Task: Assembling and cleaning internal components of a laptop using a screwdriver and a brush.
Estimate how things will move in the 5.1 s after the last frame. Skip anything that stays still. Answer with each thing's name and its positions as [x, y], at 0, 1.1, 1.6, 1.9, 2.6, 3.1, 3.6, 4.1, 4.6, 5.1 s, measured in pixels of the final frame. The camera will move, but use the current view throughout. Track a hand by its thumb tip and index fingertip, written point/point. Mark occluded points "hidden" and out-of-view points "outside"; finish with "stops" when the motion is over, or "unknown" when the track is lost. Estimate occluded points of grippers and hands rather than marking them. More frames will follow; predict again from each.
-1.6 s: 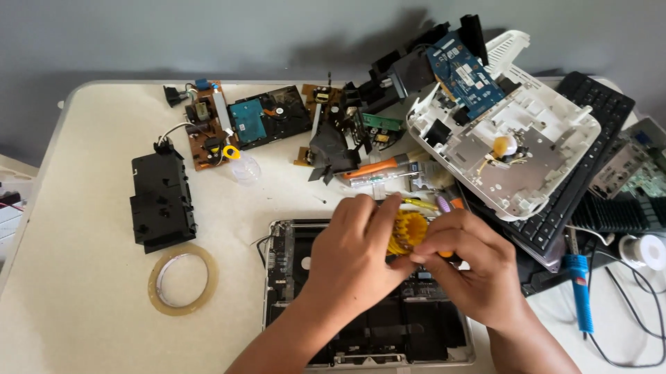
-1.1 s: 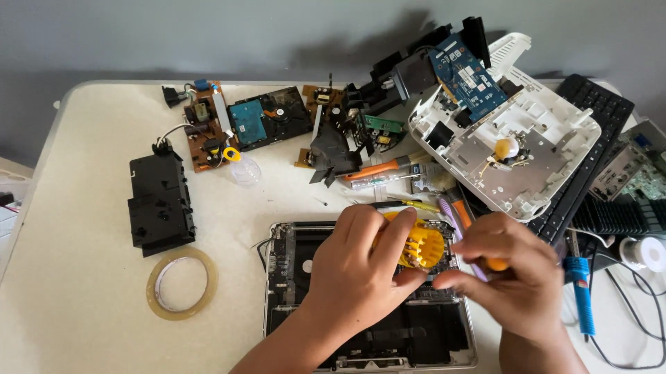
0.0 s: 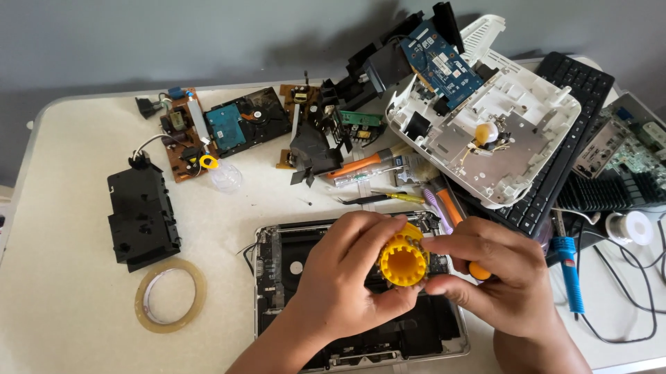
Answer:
yellow screwdriver bit holder: [403, 259] [328, 237] [217, 216] stops
small orange and black screwdriver: [478, 270] [490, 284] [428, 253] [435, 251] [450, 237] [449, 241] [449, 241] [472, 210] [458, 209] [445, 206]
left hand: [412, 275]/[401, 221] [323, 265]/[317, 240] [291, 220]/[265, 193] [402, 243]/[413, 232] [398, 228]/[395, 221] [403, 233]/[401, 227] [408, 235]/[403, 217] [419, 279]/[414, 238] stops
right hand: [430, 287]/[428, 242] [456, 282]/[454, 282] [406, 256]/[406, 253] [410, 246]/[413, 233] [486, 241]/[459, 233] [482, 241]/[461, 236] [472, 245]/[470, 229] [460, 208]/[489, 198] [446, 209]/[471, 191] [436, 209]/[461, 191]

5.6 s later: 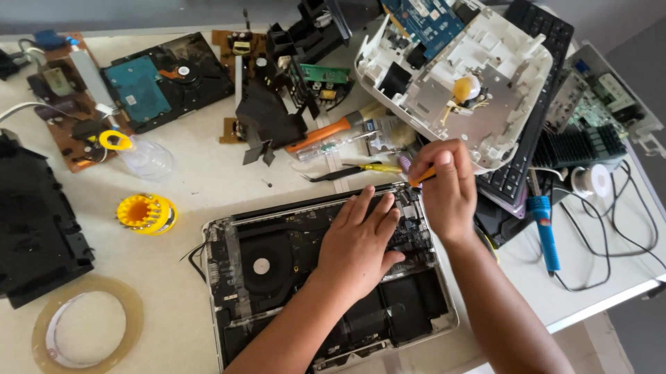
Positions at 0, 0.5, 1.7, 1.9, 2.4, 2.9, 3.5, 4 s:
small orange and black screwdriver: [425, 175] [416, 177] [404, 182] hidden hidden hidden [413, 178] hidden
right hand: [444, 150]/[419, 162] [425, 156]/[415, 164] [433, 188]/[429, 186] [427, 184]/[428, 193] [430, 183]/[422, 181] [429, 182]/[420, 181] [417, 176]/[423, 180] [423, 178]/[433, 181]

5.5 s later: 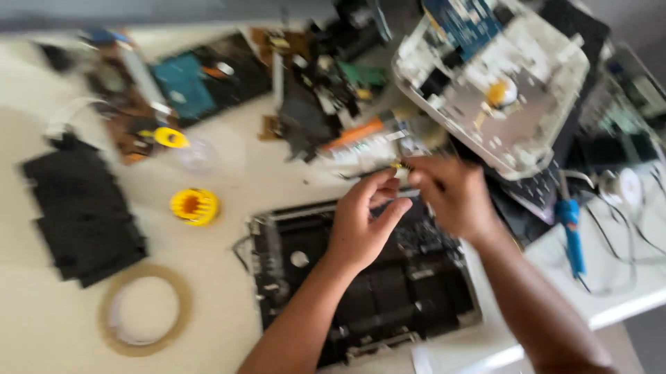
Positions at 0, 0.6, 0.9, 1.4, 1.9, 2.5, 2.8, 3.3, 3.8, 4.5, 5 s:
small orange and black screwdriver: [406, 168] [390, 182] [388, 181] [387, 185] [382, 189] [382, 191] [381, 189] [382, 191] [384, 191] [371, 174] [371, 174]
purple toothbrush: [463, 210] [463, 210] [463, 210] [463, 210] [463, 210] [463, 210] [463, 210] [463, 210] [463, 210] [463, 210] [465, 182]
left hand: [410, 201]/[395, 171] [375, 176]/[372, 171] [276, 147]/[274, 141] [180, 168]/[184, 164] [176, 176]/[184, 174] [162, 190]/[159, 177] [180, 210]/[188, 202] [188, 200]/[193, 198] [206, 195]/[193, 185] [200, 208]/[184, 201] [279, 215]/[271, 200]
right hand: [406, 173]/[401, 153] [379, 188]/[377, 176] [376, 184]/[372, 178] [376, 189]/[374, 183] [371, 193]/[369, 186] [370, 196]/[369, 186] [371, 196]/[369, 185] [370, 198]/[369, 185] [371, 189]/[369, 180] [470, 199]/[467, 194] [468, 207]/[471, 201]

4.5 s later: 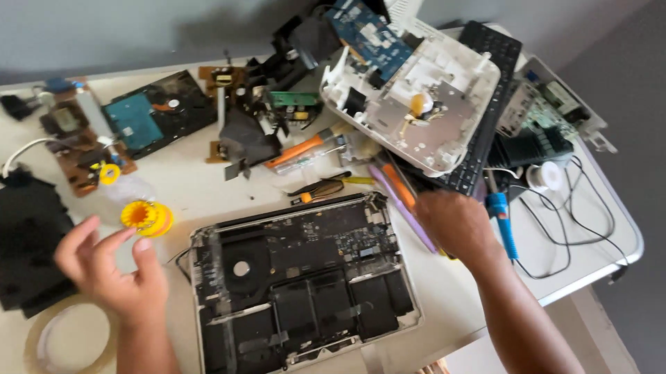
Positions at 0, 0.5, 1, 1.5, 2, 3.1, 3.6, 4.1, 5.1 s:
purple toothbrush: [404, 210] [398, 191] [311, 232] [335, 221] [326, 208] [309, 226] [295, 233] [307, 235] [320, 227]
left hand: [145, 237]/[130, 231] [225, 238]/[216, 225] [218, 233]/[215, 219] [209, 228]/[214, 225] [221, 232]/[220, 221] [223, 232]/[225, 222] outside/[321, 353] [537, 268]/[522, 253] [260, 302]/[303, 259]
right hand: [416, 210]/[415, 205] [415, 217]/[420, 211] [343, 240]/[339, 228] [379, 198]/[369, 208] [365, 191]/[359, 200] [352, 200]/[346, 216] [343, 216]/[339, 226] [350, 210]/[344, 224] [356, 195]/[355, 210]

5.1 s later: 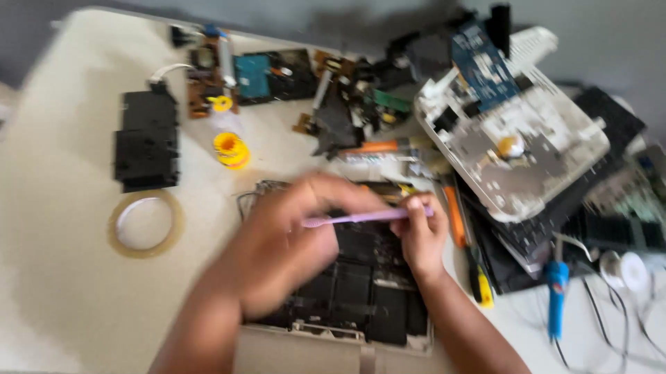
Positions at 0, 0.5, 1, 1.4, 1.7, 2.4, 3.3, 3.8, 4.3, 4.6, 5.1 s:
purple toothbrush: [369, 216] [367, 206] [361, 216] [350, 219] [347, 217] [372, 227] [362, 218] [359, 223] [357, 216] stops
left hand: [326, 227]/[359, 222] [275, 180]/[279, 172] [283, 183]/[278, 179] [285, 185]/[278, 179] [279, 179]/[277, 181] [280, 179]/[277, 180] [277, 179]/[276, 182] [278, 178]/[276, 182] [281, 182]/[281, 179] stops
right hand: [414, 200]/[407, 213] [401, 197]/[403, 196] [395, 228]/[383, 214] [388, 228]/[364, 220] [382, 228]/[355, 217] [414, 244]/[386, 228] [400, 225]/[377, 218] [382, 224]/[380, 219] stops

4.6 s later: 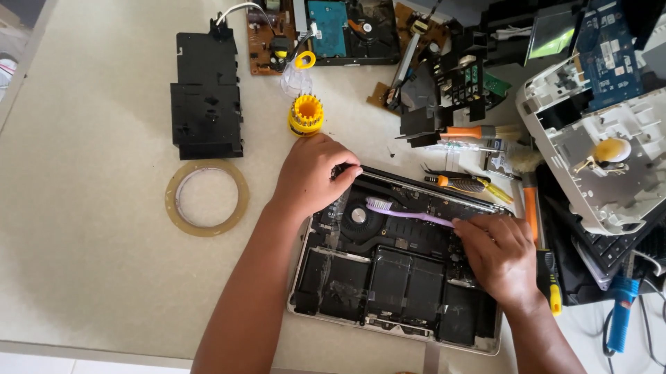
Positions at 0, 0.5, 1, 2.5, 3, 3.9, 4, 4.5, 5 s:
left hand: [355, 170]/[355, 167] [355, 171]/[355, 167] [356, 170]/[355, 166] [367, 195]/[368, 174] [375, 201]/[378, 179] [357, 185]/[374, 176] [356, 185]/[375, 175] [355, 184]/[374, 175] [359, 190]/[374, 174]
right hand: [462, 225]/[458, 225] [461, 224]/[457, 222] [461, 220]/[457, 216] [454, 221]/[450, 212] [459, 219]/[452, 210] [467, 218]/[463, 212] [467, 218]/[462, 212] [465, 221]/[459, 213] [460, 214]/[457, 210]

